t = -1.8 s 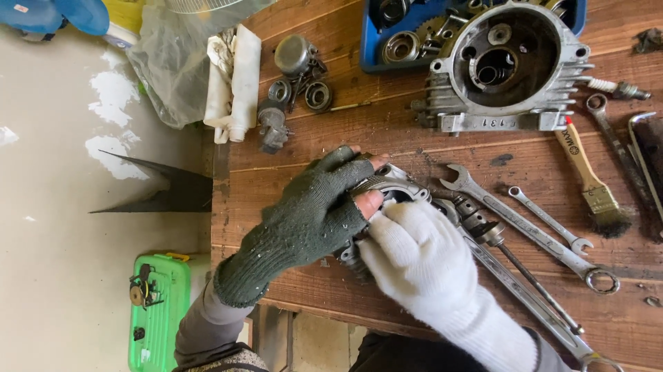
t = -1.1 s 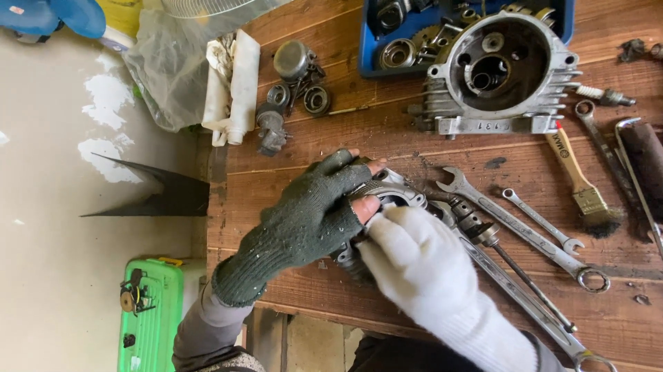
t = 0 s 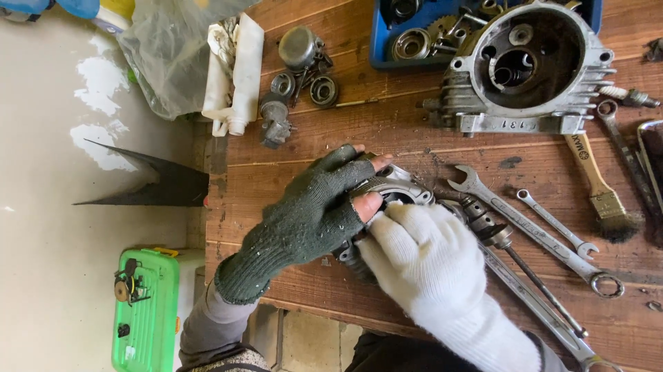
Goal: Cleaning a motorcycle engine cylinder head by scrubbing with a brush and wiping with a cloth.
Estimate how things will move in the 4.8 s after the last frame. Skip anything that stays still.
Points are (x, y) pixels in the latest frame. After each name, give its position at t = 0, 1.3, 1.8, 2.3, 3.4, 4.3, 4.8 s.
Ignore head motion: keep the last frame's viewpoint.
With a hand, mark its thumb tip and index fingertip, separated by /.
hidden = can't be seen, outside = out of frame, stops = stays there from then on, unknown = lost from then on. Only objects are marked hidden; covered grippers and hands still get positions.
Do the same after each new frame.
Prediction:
left hand: (373, 198)/(386, 161) (370, 207)/(389, 162) (370, 206)/(387, 163) (368, 206)/(386, 162) (367, 210)/(382, 169) stops
right hand: (361, 231)/(372, 218) (375, 246)/(385, 240) (369, 237)/(379, 227) (359, 234)/(369, 231) (355, 236)/(370, 241) (391, 226)/(400, 221) (382, 218)/(392, 223)

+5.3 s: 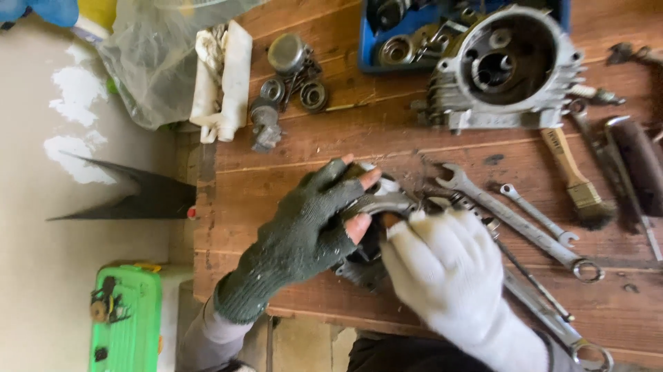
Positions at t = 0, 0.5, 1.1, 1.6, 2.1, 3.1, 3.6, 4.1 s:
left hand: (362, 218)/(374, 169) (393, 274)/(397, 212) (398, 291)/(405, 224) (406, 311)/(395, 208) (461, 151)/(438, 32) (474, 137)/(486, 11) (482, 139)/(493, 9) (509, 121)/(491, 9)
right hand: (393, 227)/(396, 233) (613, 126)/(633, 136) (560, 53)/(572, 39) (545, 43)/outside outside (573, 10)/(545, 18) (552, 7)/(545, 24) outside

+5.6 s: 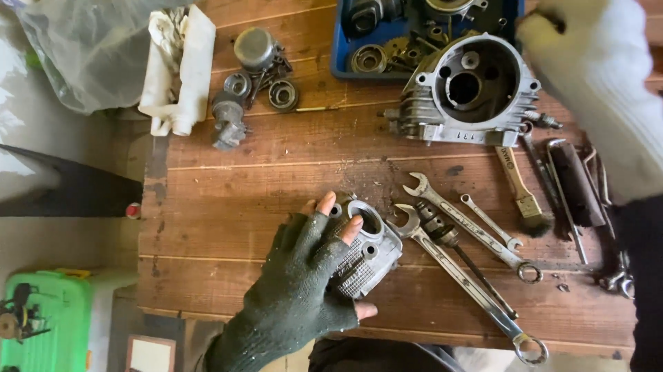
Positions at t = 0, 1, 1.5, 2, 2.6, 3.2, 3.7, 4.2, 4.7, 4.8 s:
left hand: (371, 314)/(357, 221) (320, 261)/(298, 193) (293, 229)/(290, 171) (283, 217)/(287, 164) (278, 211)/(289, 161) (300, 196)/(309, 159) (314, 235)/(300, 176) (290, 216)/(292, 176) (269, 176)/(279, 162) (265, 171)/(278, 156)
right hand: (532, 25)/(529, 26) (461, 307)/(465, 312) (398, 314)/(396, 291) (380, 299)/(386, 264) (359, 306)/(360, 281) (360, 304)/(360, 287) (358, 306)/(360, 289) (411, 349)/(418, 323) (618, 348)/(625, 347) (610, 334)/(613, 331)

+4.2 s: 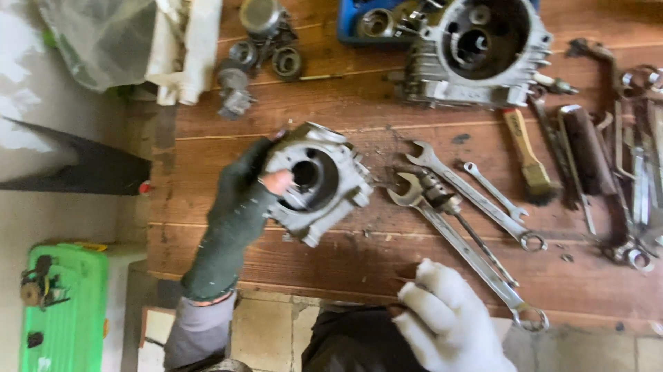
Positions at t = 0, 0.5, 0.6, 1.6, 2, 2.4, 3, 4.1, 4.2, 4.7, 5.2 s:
left hand: (286, 176)/(290, 139) (267, 136)/(278, 126) (263, 132)/(278, 120) (274, 183)/(273, 138) (264, 178)/(267, 135) (273, 213)/(252, 128) (260, 215)/(252, 127) (264, 220)/(250, 134) (269, 220)/(259, 135) (276, 215)/(253, 133) (279, 218)/(256, 135)
right hand: (405, 313)/(412, 288) (615, 315)/(623, 314) (607, 301)/(611, 299) (628, 249)/(640, 230) (320, 194)/(324, 190) (303, 167)/(304, 191) (318, 175)/(315, 164) (258, 189)/(273, 208) (267, 186)/(278, 188) (283, 186)/(279, 184) (256, 190)/(251, 191)

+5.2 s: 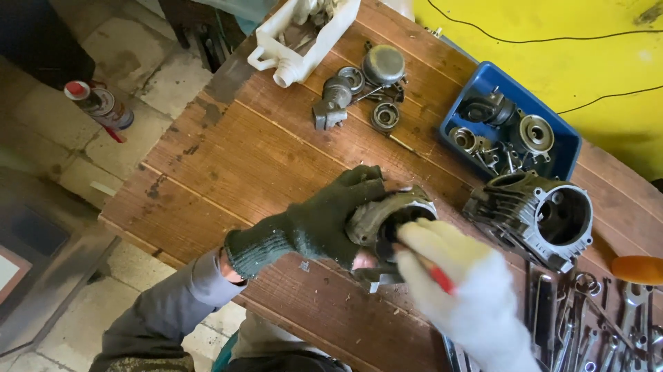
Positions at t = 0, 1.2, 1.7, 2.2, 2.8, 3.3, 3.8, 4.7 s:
right hand: (408, 247)/(396, 243) (426, 254)/(425, 272) (456, 272)/(439, 255) (455, 309)/(446, 317) (425, 271)/(424, 267) (427, 259)/(433, 256) (446, 283)/(438, 299) (445, 281)/(442, 297)

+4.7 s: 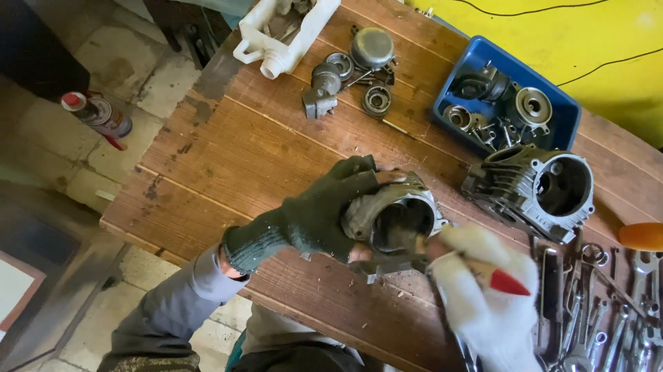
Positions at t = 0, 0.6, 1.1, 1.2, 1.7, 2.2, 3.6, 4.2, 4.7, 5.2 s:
right hand: (440, 259)/(438, 274) (421, 261)/(428, 266) (442, 260)/(433, 259) (453, 266)/(446, 259) (426, 267)/(425, 281) (411, 277)/(417, 265) (428, 268)/(435, 265) (440, 258)/(447, 263) (448, 250)/(441, 248) (437, 261)/(436, 261)

